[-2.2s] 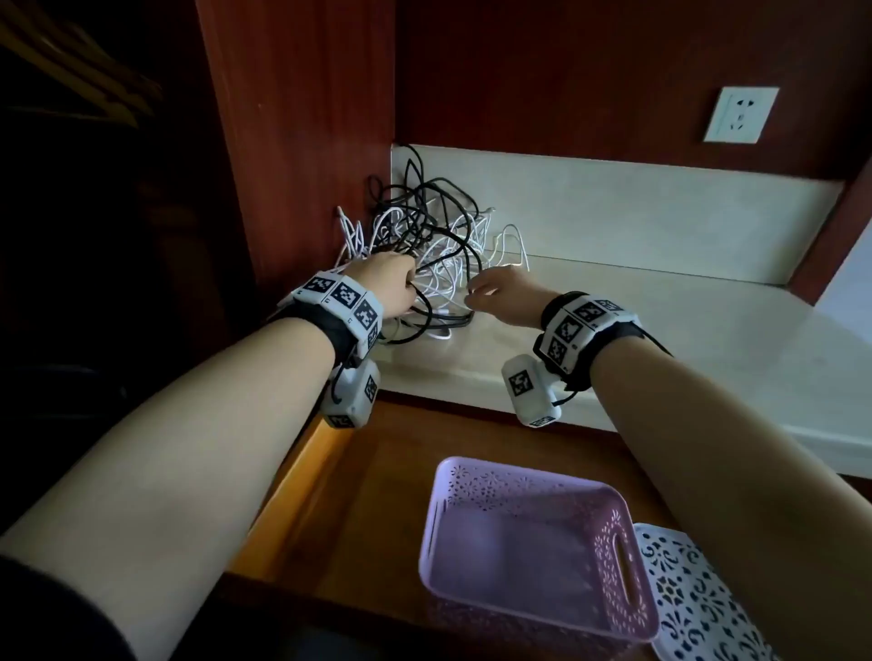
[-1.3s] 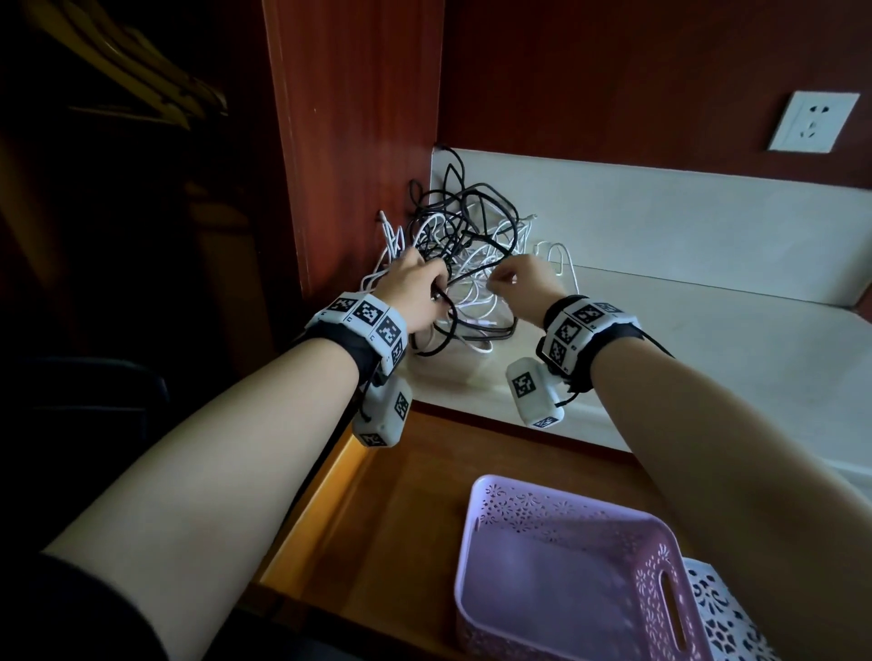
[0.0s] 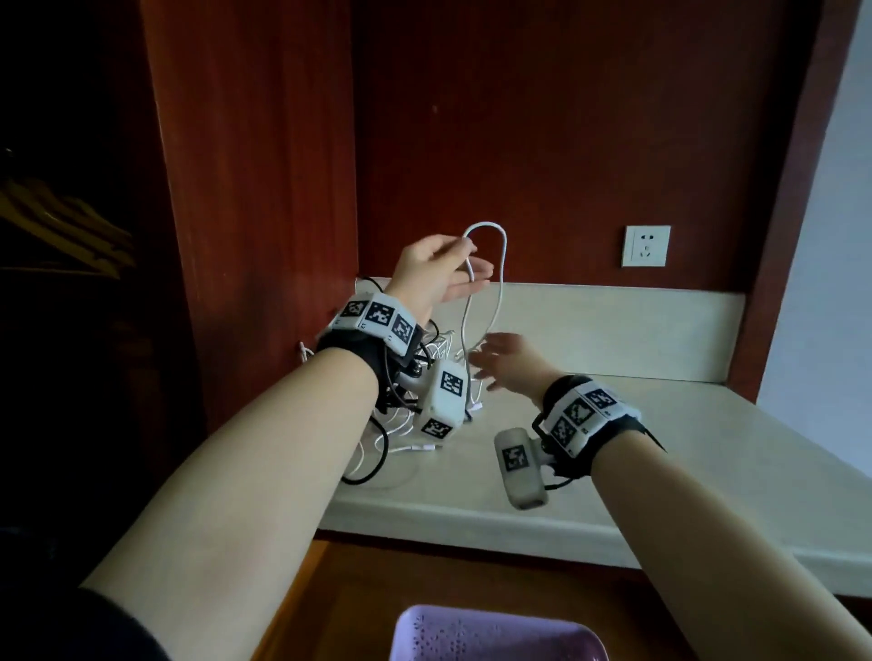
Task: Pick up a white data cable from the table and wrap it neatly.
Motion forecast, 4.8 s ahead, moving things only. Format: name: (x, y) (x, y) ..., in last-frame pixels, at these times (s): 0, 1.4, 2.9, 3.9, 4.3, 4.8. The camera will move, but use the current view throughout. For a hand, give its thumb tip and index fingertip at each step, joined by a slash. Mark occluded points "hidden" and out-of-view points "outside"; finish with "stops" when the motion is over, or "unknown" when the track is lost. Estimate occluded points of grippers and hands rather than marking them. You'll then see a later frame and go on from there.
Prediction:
white data cable: (484, 273) (517, 428) (423, 457) (494, 404) (462, 411) (417, 423)
left hand: (468, 245)/(473, 252) (486, 409)/(492, 413) (332, 350)/(361, 344) (477, 397)/(494, 425) (458, 368)/(494, 380) (382, 340)/(406, 335)
right hand: (466, 355)/(480, 342) (548, 422)/(542, 424) (449, 487)/(412, 458) (511, 384)/(524, 391) (489, 400)/(479, 413) (468, 477)/(464, 493)

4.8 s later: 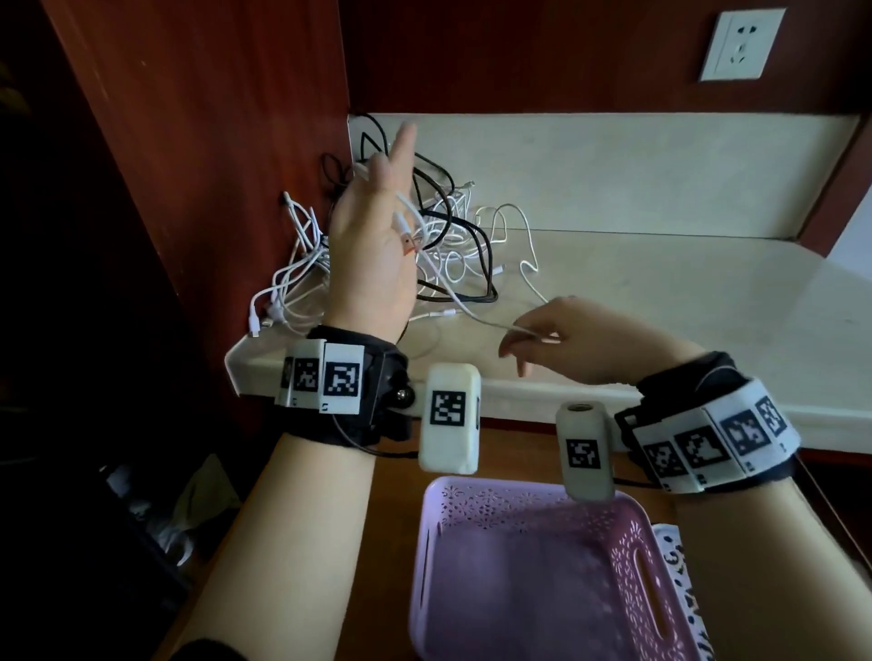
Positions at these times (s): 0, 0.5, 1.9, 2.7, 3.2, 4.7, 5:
white data cable: (443, 279) (515, 269) (461, 261) (534, 268) (513, 264) (487, 249) (498, 292)
left hand: (389, 156)/(423, 153) (489, 245)/(487, 257) (464, 191)/(449, 150) (540, 274)/(526, 331) (525, 260)/(493, 316) (509, 239)/(496, 264) (537, 313)/(498, 335)
right hand: (506, 344)/(501, 362) (537, 254)/(542, 263) (512, 303)/(493, 292) (565, 248)/(574, 237) (544, 230)/(545, 228) (517, 268)/(540, 242) (510, 304)/(520, 274)

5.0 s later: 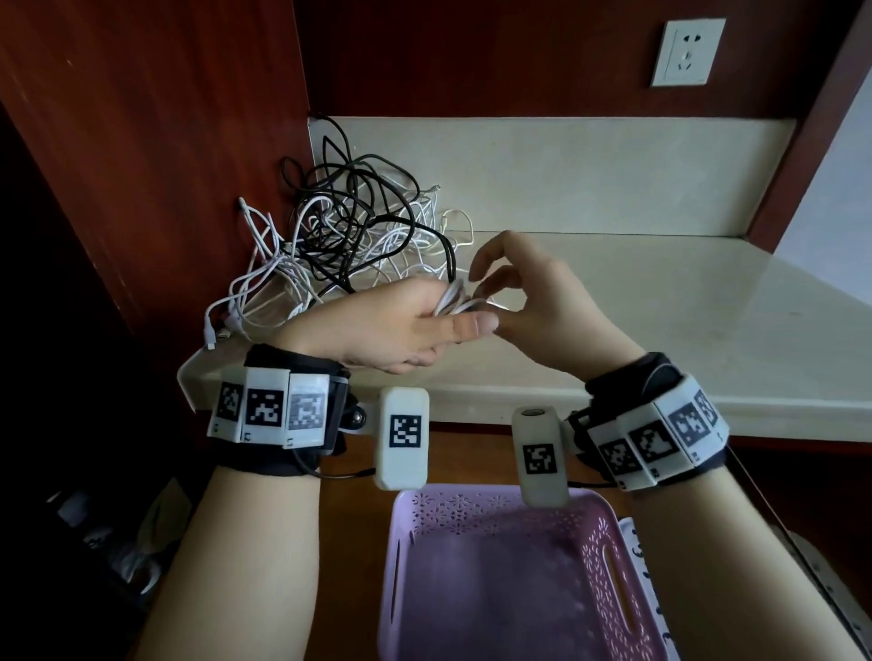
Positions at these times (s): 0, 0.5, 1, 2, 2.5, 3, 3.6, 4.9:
white data cable: (456, 297) (437, 235) (475, 261) (478, 265) (378, 239) (428, 256) (472, 283) (382, 254)
left hand: (493, 318)/(457, 340) (435, 212)/(422, 263) (443, 242)/(445, 275) (472, 238)/(467, 304) (328, 166)/(378, 139) (440, 241)/(440, 244) (483, 254)/(469, 307) (326, 191)/(351, 217)
right hand: (470, 308)/(478, 279) (494, 332)/(489, 344) (589, 259)/(573, 234) (514, 244)/(505, 256) (466, 316)/(448, 323) (490, 253)/(485, 254) (497, 245)/(501, 238) (485, 338)/(466, 332)

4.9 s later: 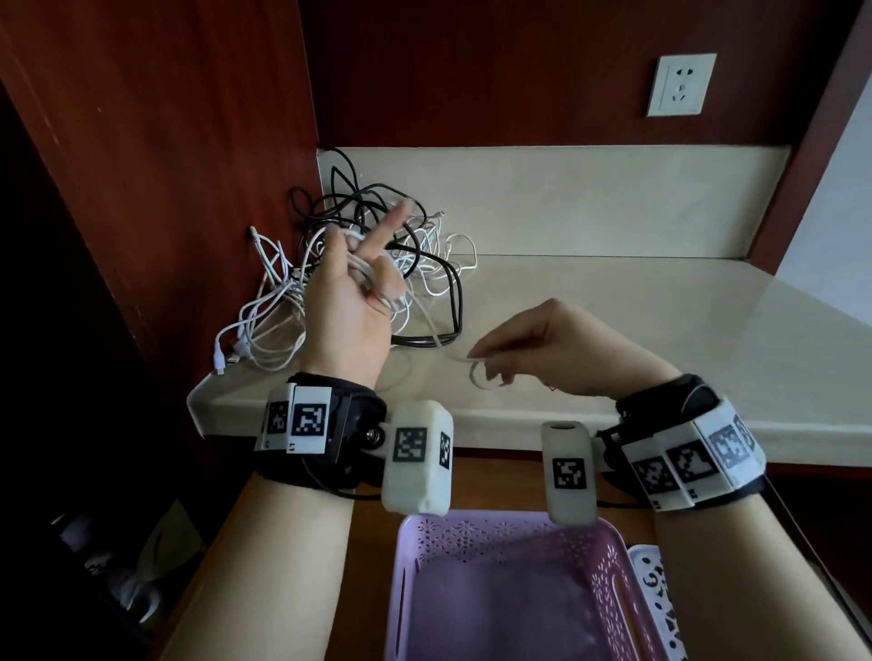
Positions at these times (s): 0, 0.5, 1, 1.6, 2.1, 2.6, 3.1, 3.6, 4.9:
white data cable: (388, 284) (436, 317) (436, 273) (392, 296) (462, 328) (456, 327) (459, 320) (457, 345) (466, 339)
left hand: (335, 224)/(360, 249) (437, 264)/(435, 287) (418, 249)/(425, 271) (377, 259)/(379, 289) (477, 293)/(453, 332) (461, 280)/(458, 321) (465, 276)/(454, 328) (464, 299)/(457, 336) (495, 379)/(488, 376)
right hand: (489, 363)/(471, 358) (495, 344)/(470, 337) (511, 290)/(475, 253) (481, 315)/(485, 326) (506, 299)/(499, 303) (479, 311)/(482, 305) (493, 288)/(490, 288) (471, 349)/(450, 284) (488, 334)/(470, 324)

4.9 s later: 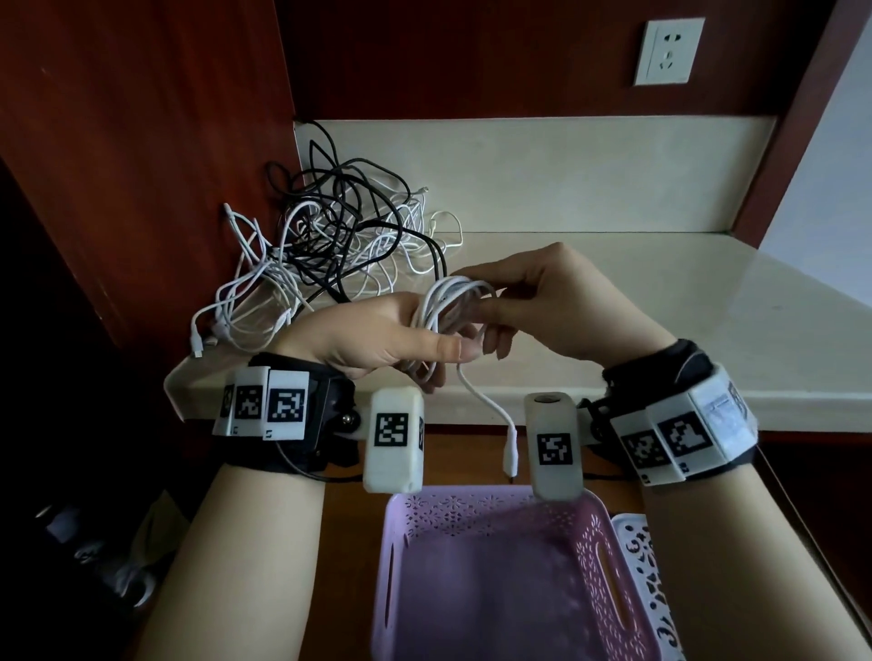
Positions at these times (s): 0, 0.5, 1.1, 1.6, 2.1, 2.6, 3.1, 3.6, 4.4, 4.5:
white data cable: (447, 313) (458, 320) (448, 312) (455, 315) (483, 315) (435, 305) (533, 349) (425, 222) (461, 314) (455, 313)
left hand: (477, 353)/(470, 350) (464, 388)/(459, 368) (437, 350)/(432, 310) (464, 356)/(459, 323) (498, 334)/(469, 333) (431, 324)/(435, 335) (526, 389)/(486, 388) (431, 242)/(420, 266) (439, 319)/(445, 313) (437, 314)/(445, 313)
right hand: (469, 309)/(451, 298) (497, 272)/(477, 266) (450, 247)/(448, 326) (445, 266)/(469, 309) (468, 238)/(515, 294) (491, 283)/(483, 282) (451, 284)/(439, 282) (460, 268)/(462, 301) (460, 310)/(494, 327) (451, 313)/(481, 334)

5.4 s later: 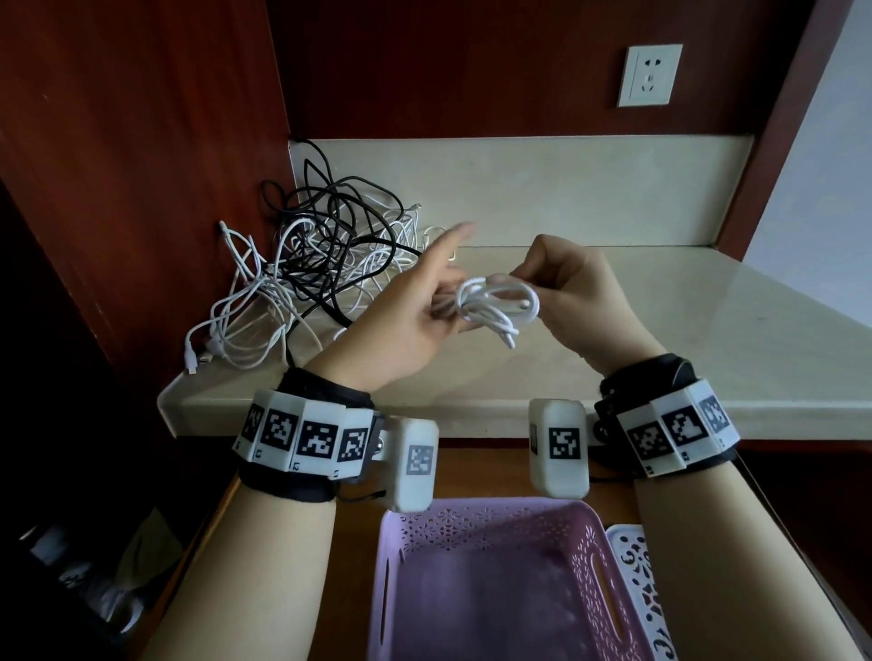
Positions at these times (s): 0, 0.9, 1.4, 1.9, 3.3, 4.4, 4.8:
white data cable: (488, 304) (458, 283) (500, 338) (456, 244) (449, 265) (478, 284) (461, 272)
left hand: (461, 326)/(477, 237) (422, 310)/(433, 324) (468, 333)/(478, 340) (473, 277)/(464, 289) (443, 251)/(461, 257) (473, 281)/(482, 245) (454, 240)/(482, 225)
right hand: (487, 289)/(525, 293) (450, 302)/(478, 324) (506, 260)/(516, 292) (490, 268)/(496, 310) (475, 266)/(475, 257) (483, 267)/(496, 268) (466, 252)/(479, 242)

